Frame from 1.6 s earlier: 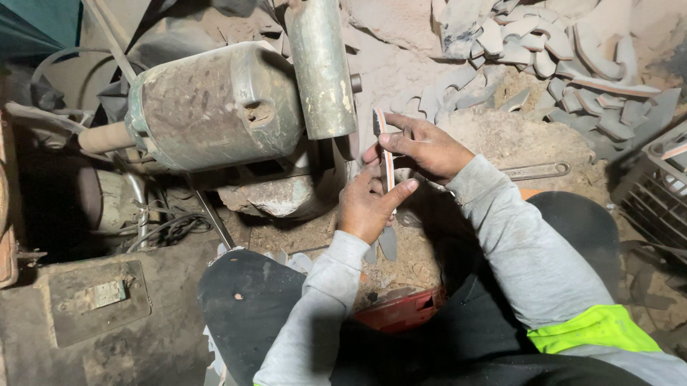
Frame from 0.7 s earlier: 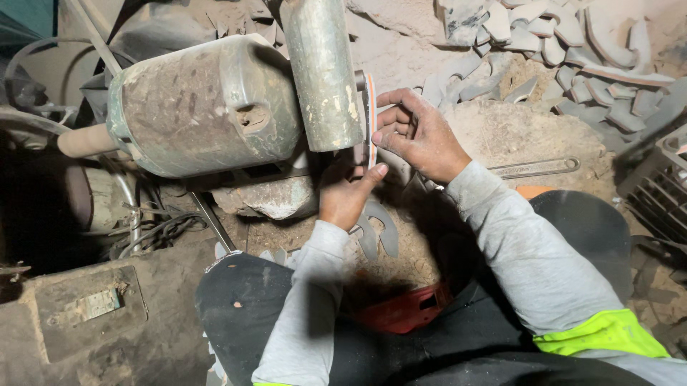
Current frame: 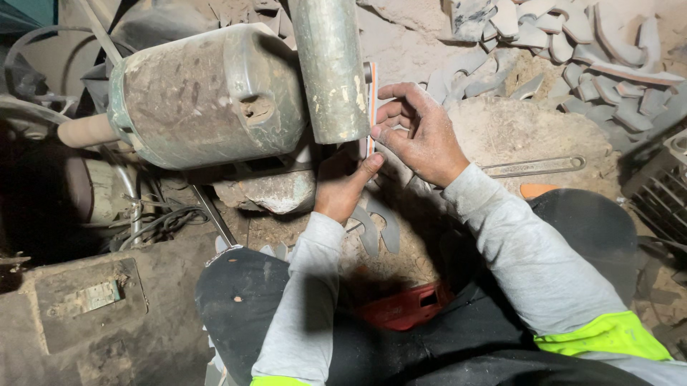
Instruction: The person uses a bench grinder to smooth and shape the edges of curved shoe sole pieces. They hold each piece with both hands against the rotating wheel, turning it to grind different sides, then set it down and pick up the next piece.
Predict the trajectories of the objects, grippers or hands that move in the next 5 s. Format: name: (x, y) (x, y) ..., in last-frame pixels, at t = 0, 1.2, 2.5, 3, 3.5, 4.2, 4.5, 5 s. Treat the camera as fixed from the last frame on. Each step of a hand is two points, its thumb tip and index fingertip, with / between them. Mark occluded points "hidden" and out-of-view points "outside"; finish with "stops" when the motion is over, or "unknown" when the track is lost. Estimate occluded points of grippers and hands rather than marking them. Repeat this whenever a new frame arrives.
curved gray sole piece with orange-striped edge: (370, 112) (382, 155) (379, 160) (374, 154) (377, 122) (372, 141) (374, 143) (389, 158)
left hand: (379, 158)/(377, 148) (384, 193)/(360, 162) (386, 199)/(369, 167) (393, 197)/(384, 168) (385, 173)/(376, 153) (386, 168)/(380, 145) (385, 179)/(375, 156) (371, 193)/(356, 160)
right hand: (374, 134)/(379, 98) (393, 171)/(381, 137) (393, 182)/(384, 148) (385, 176)/(379, 143) (385, 151)/(383, 111) (379, 140)/(378, 104) (381, 152)/(378, 117) (402, 174)/(386, 142)

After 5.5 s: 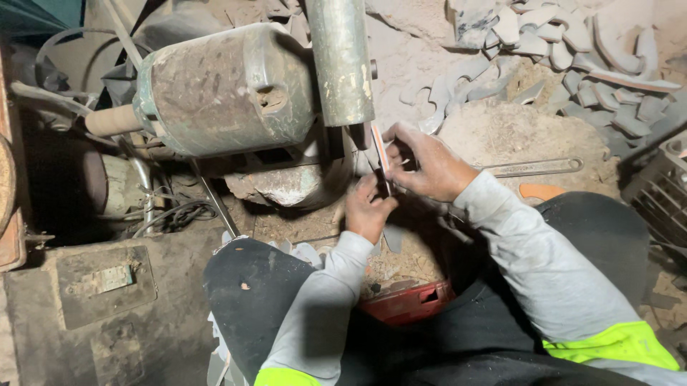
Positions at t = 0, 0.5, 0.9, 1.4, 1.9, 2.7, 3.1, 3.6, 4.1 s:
curved gray sole piece with orange-striped edge: (381, 157) (405, 151) (387, 128) (381, 141) (389, 131) (392, 134) (384, 147) (391, 156) (385, 154)
left hand: (394, 201)/(385, 172) (409, 196)/(395, 161) (393, 175)/(385, 149) (384, 172)/(382, 151) (389, 175)/(384, 148) (392, 177)/(390, 157) (386, 172)/(388, 154) (392, 193)/(373, 163) (388, 181)/(388, 159)
right hand: (389, 176)/(386, 145) (418, 143)/(422, 132) (390, 144)/(393, 123) (386, 139)/(390, 120) (391, 139)/(395, 120) (394, 141)/(396, 119) (389, 139)/(393, 119) (396, 165)/(400, 148) (387, 146)/(390, 130)

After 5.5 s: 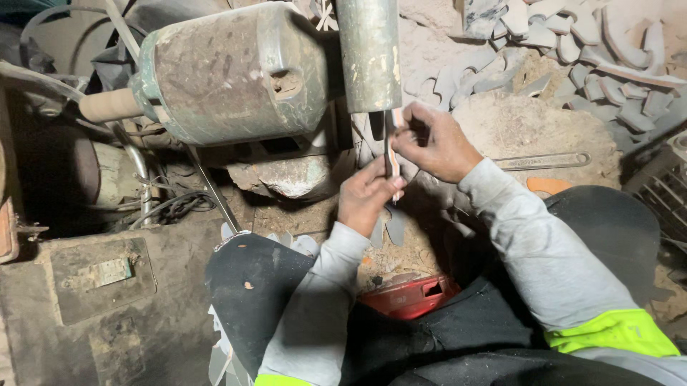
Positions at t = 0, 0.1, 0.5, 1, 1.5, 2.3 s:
curved gray sole piece with orange-striped edge: (392, 150) (390, 149) (387, 161) (402, 127) (395, 138) (396, 160)
left hand: (398, 182)/(392, 156) (393, 178)/(394, 156) (393, 197)/(373, 166) (406, 171)/(390, 141) (397, 164)/(395, 135) (392, 197)/(372, 158)
right hand: (399, 145)/(398, 131) (395, 140)/(399, 130) (396, 172)/(397, 151) (406, 136)/(408, 110) (399, 127)/(404, 105) (406, 175)/(399, 160)

